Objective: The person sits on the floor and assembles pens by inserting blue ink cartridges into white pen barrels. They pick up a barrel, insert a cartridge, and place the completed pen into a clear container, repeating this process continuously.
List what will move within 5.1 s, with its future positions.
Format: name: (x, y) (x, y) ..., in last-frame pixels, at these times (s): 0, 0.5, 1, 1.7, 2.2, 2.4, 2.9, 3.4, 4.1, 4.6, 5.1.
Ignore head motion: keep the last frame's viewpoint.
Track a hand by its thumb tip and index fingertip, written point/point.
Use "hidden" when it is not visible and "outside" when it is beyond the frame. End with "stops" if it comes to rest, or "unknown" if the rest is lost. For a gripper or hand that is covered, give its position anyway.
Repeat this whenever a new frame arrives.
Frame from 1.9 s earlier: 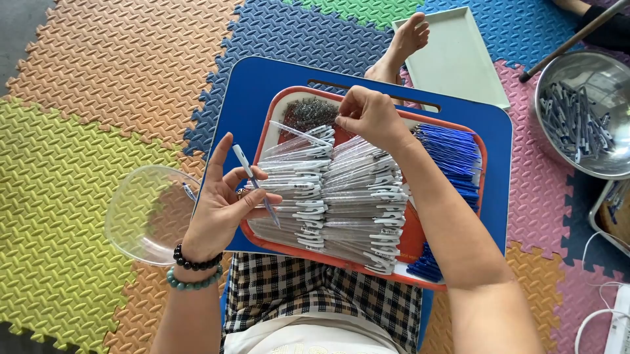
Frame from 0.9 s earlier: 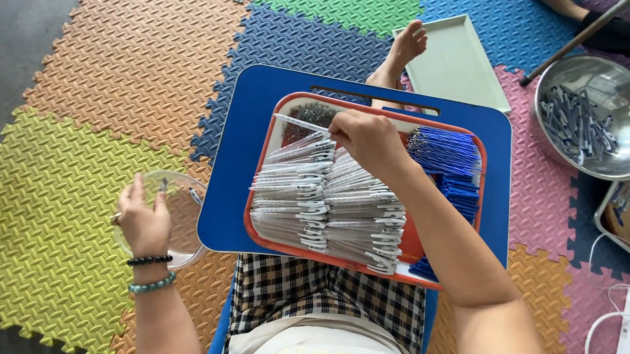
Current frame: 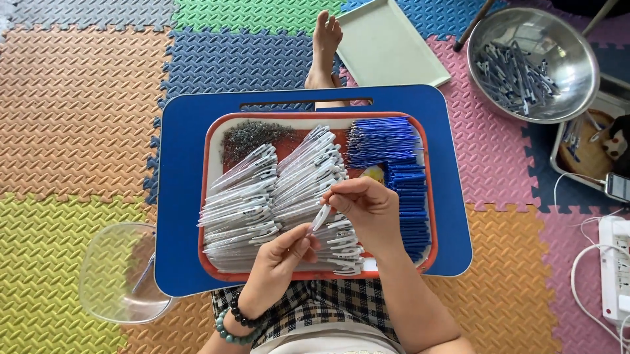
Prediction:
white and clear pen barrel: (315, 224) (315, 227) (300, 224) (306, 221) (328, 231) (326, 233) (317, 231) (316, 229) (314, 228) (322, 234) (321, 230)
thin blue ink cartridge: hidden hidden (380, 157) (353, 187) (357, 199) hidden hidden hidden hidden hidden hidden
blue plastic pen plunger: hidden hidden hidden hidden hidden hidden (408, 188) (410, 171) (349, 206) (348, 207) (339, 213)
left hand: (306, 246)/(315, 226) (304, 249)/(314, 228) (295, 245)/(304, 224) (297, 243)/(305, 219) (316, 249)/(328, 230) (315, 251)/(328, 232) (310, 249)/(320, 233) (307, 249)/(316, 231) (304, 248)/(312, 229) (309, 254)/(320, 234) (308, 254)/(318, 234)
right hand: (331, 203)/(335, 191) (330, 219)/(335, 210) (391, 158)/(394, 152) (375, 183)/(373, 178) (370, 195)/(362, 189) (403, 179)/(400, 163) (416, 193)/(416, 187) (425, 177)/(423, 170) (372, 203)/(366, 193) (356, 200)/(356, 194) (342, 213)/(339, 208)

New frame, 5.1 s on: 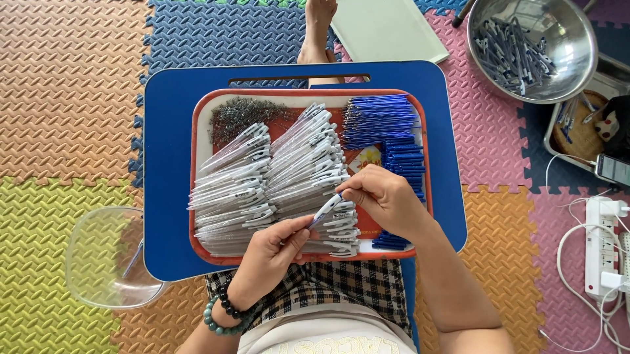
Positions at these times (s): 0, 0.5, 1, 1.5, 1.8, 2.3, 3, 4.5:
white and clear pen barrel: (320, 214) (320, 218) (116, 195) hidden hidden hidden hidden hidden
white and clear pen barrel: hidden hidden hidden hidden (232, 194) (292, 201) (308, 213) (305, 212)
blue plastic pen plunger: (338, 197) (339, 200) (118, 165) hidden hidden hidden hidden hidden
left hand: (306, 238)/(316, 218) (306, 240)/(317, 222) (123, 214)/(113, 201) (202, 205)/(201, 192) (238, 199)/(240, 189) (289, 210)/(291, 195) (309, 229)/(307, 201) (307, 228)/(312, 201)
right hand: (342, 197)/(339, 191) (341, 204)/(337, 197) (319, 123)/(317, 117) (292, 110)/(290, 105) (287, 119)/(286, 113) (302, 187)/(307, 176) (347, 176)/(346, 165) (348, 186)/(340, 179)

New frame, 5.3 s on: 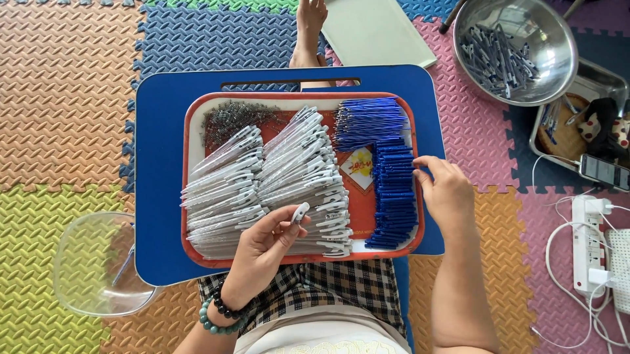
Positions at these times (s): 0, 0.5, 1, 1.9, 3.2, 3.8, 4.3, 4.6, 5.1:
white and clear pen barrel: (297, 216) (305, 217) (306, 221) (311, 218) (267, 209) (266, 204) (264, 215) (249, 217) (77, 252)
blue plastic pen plunger: (402, 165) (383, 182) (334, 205) (329, 201) hidden (259, 167) (249, 178) (232, 183) (38, 230)
bunch of blue pen plungers: hidden hidden (428, 123) (428, 123) (428, 123) (427, 129) (438, 133) (380, 151) hidden
left hand: (296, 234)/(300, 208) (302, 234)/(307, 205) (306, 237)/(313, 212) (306, 238)/(312, 211) (266, 229)/(266, 207) (272, 218)/(254, 167) (272, 224)/(248, 167) (252, 218)/(232, 170) (69, 242)/(21, 228)
right hand: (418, 173)/(419, 162) (394, 186)/(389, 179) (360, 206)/(348, 198) (335, 203)/(333, 193) (361, 168)/(359, 152) (431, 136)/(433, 125) (440, 139)/(444, 134) (382, 154)/(384, 148) (308, 121)/(308, 117)

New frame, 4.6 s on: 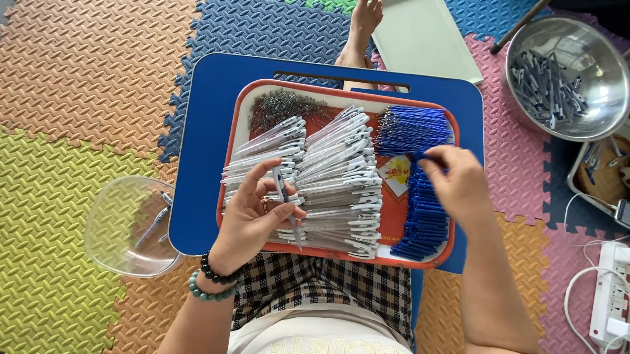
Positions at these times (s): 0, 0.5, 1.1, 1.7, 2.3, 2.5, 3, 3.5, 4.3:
white and clear pen barrel: (286, 205) (118, 213) hidden hidden hidden hidden hidden hidden hidden
white and clear pen barrel: hidden hidden hidden (264, 186) (338, 196) (339, 198) (331, 202) (326, 199) (338, 209)
thin blue ink cartridge: hidden hidden hidden hidden hidden hidden (416, 135) (412, 144) (368, 185)
blue plastic pen plunger: (276, 169) (88, 187) hidden hidden hidden hidden hidden hidden hidden
left hand: (290, 206)/(277, 156) (113, 202)/(74, 182) (257, 195)/(260, 189) (271, 192)/(272, 183) (328, 209)/(333, 197) (327, 210)/(332, 199) (324, 214)/(330, 201) (322, 214)/(325, 193) (336, 229)/(345, 186)
right hand: (422, 163)/(426, 157) (350, 121)/(351, 117) (334, 123)/(334, 120) (361, 158)/(359, 154) (370, 180)/(376, 176) (362, 188)/(366, 182) (426, 139)/(425, 133) (424, 145)/(427, 142) (385, 192)/(377, 182)

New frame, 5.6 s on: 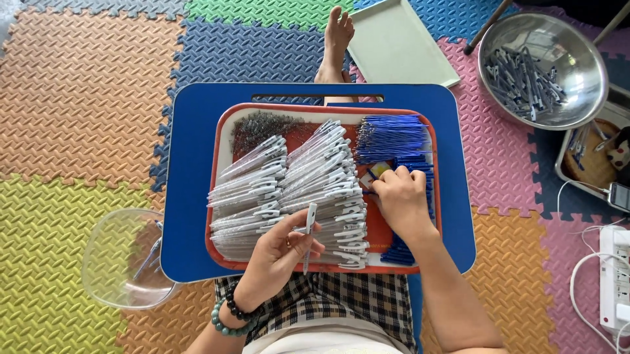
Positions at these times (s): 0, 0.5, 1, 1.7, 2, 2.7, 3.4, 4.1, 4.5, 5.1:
white and clear pen barrel: (309, 234) (320, 246) (327, 240) (325, 238) (327, 235) (331, 229) (325, 220) (319, 218) (128, 209) (146, 258)
blue plastic pen plunger: (372, 192) (341, 211) (352, 213) (351, 204) (346, 205) (355, 196) (345, 202) (337, 204) (134, 189) hidden
left hand: (310, 243)/(313, 210) (324, 252)/(324, 205) (327, 258)/(334, 214) (328, 258)/(333, 215) (330, 254)/(333, 216) (329, 248)/(338, 213) (316, 238)/(324, 216) (312, 236)/(321, 216) (132, 222)/(127, 209) (201, 192)/(202, 180)
right hand: (376, 188)/(377, 186) (350, 220)/(344, 208) (349, 225)/(353, 207) (351, 210)/(354, 192) (346, 215)/(353, 189) (360, 200)/(371, 181) (352, 203)/(348, 194) (342, 207)/(338, 198) (385, 158)/(384, 153) (397, 148)/(396, 146)

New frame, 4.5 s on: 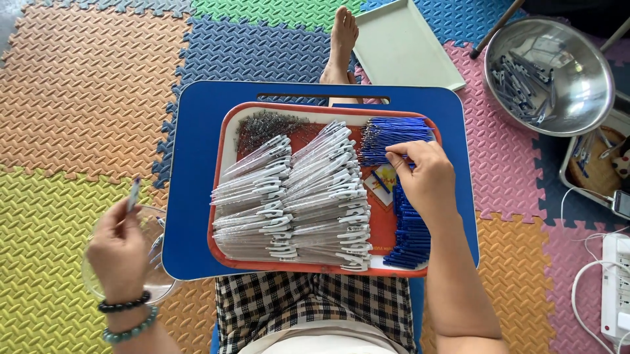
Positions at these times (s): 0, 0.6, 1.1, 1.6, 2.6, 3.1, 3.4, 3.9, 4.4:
white and clear pen barrel: (132, 200) (150, 250) stops
white and clear pen barrel: hidden hidden (254, 181) (250, 181) (330, 206) (329, 212) (326, 210) (327, 209) (340, 217)
thin blue ink cartridge: hidden hidden hidden hidden hidden (394, 141) (391, 142) (359, 183) (359, 200)
left hand: (134, 213)/(129, 200) (205, 185)/(206, 173) (253, 188)/(256, 179) (250, 197)/(251, 186) (325, 221)/(332, 201) (326, 231)/(330, 205) (324, 229)/(327, 204) (324, 229)/(328, 203) (330, 238)/(339, 214)
right hand: (391, 155)/(391, 150) (402, 146)/(401, 144) (323, 115)/(324, 113) (295, 123)/(292, 123) (350, 194)/(343, 188) (404, 141)/(405, 137) (400, 142)/(398, 138) (380, 179)/(379, 174) (375, 202)/(364, 192)

